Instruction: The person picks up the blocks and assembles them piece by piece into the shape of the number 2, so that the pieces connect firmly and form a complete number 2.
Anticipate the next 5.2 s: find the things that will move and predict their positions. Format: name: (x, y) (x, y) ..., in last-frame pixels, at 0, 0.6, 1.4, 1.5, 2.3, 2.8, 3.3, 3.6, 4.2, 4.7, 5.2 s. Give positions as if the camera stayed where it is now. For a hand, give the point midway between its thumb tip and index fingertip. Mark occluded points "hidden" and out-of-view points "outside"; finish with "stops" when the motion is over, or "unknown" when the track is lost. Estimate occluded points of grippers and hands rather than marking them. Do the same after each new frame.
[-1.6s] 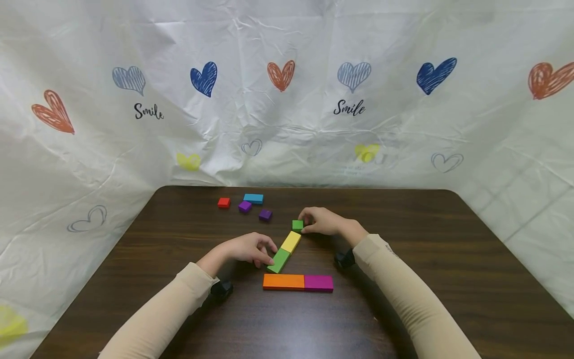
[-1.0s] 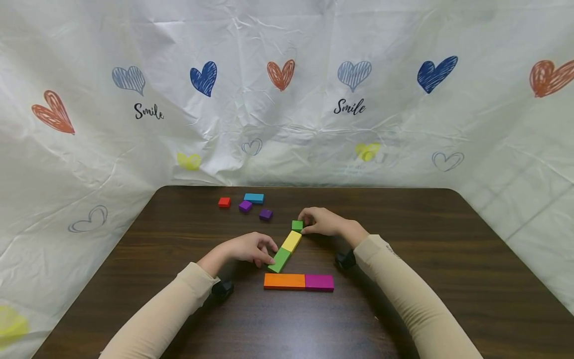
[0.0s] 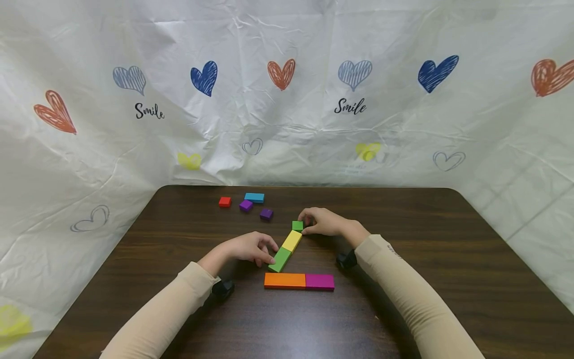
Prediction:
right hand: (308, 228) (308, 228) (308, 227) (308, 227) (309, 228) (309, 227) (309, 227) (309, 226) (305, 209) (284, 205) (272, 211)

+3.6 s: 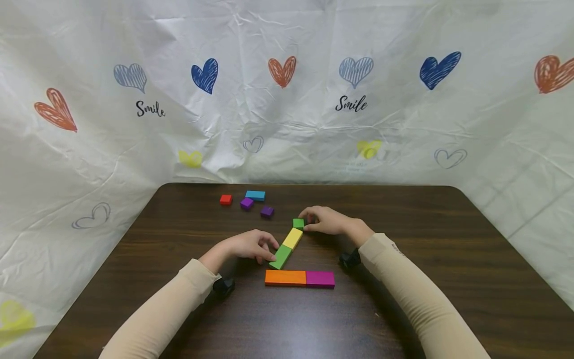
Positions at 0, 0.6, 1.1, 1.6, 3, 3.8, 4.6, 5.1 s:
small dark purple block: (267, 212) (267, 212) (267, 212) (267, 212) (279, 206) (293, 210) stops
right hand: (309, 224) (305, 207) (285, 203) (273, 209) (287, 207) (301, 211) stops

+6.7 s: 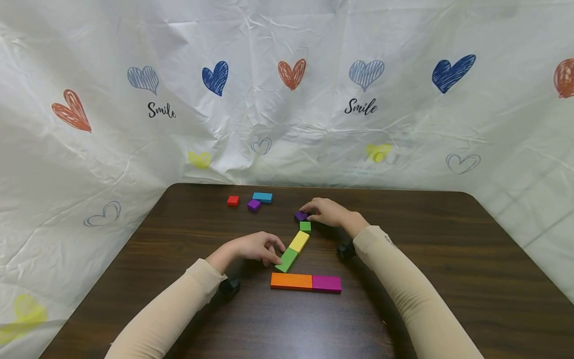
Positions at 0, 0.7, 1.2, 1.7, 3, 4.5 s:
left hand: (290, 259) (290, 259) (290, 259) (289, 259) (258, 199) (270, 209)
right hand: (311, 216) (311, 216) (312, 216) (313, 216) (320, 227) (318, 229)

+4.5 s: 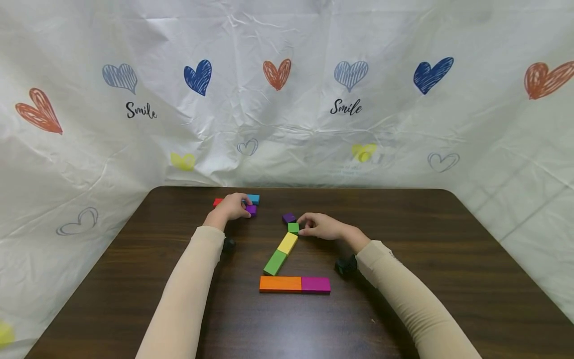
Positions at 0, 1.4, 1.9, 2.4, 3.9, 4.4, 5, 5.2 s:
small bright purple block: (251, 210) (277, 214) (278, 212) stops
left hand: (257, 211) (284, 214) stops

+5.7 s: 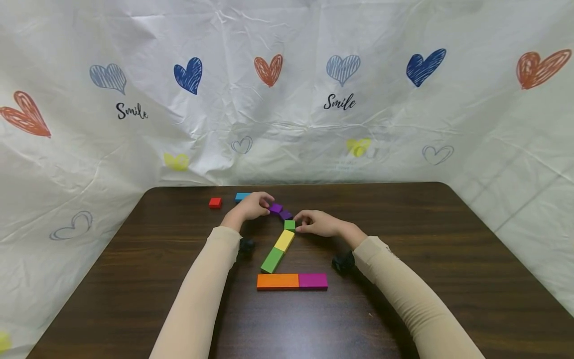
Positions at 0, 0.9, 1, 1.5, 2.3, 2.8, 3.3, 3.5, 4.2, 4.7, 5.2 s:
light blue rectangular block: (243, 196) (243, 196) (243, 196) (243, 196) (245, 197) (245, 198) (250, 200) (250, 200) (253, 205) (256, 207) (258, 207)
left hand: (279, 206) (249, 197) (248, 197) (245, 193) (247, 194) (246, 196) (252, 199) (253, 199) (257, 205) stops

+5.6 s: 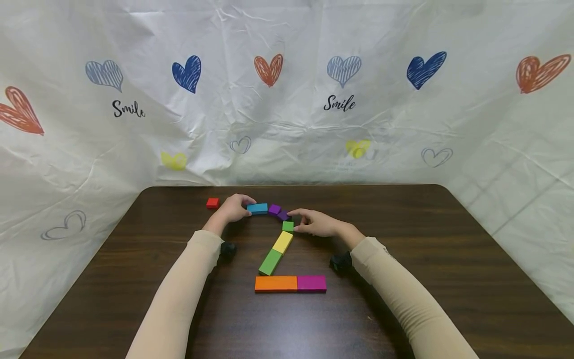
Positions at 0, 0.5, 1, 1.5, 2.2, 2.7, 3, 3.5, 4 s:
left hand: (260, 209) (261, 209) (261, 208) (260, 209) (260, 207) (248, 192) (228, 190) (214, 198) (215, 202)

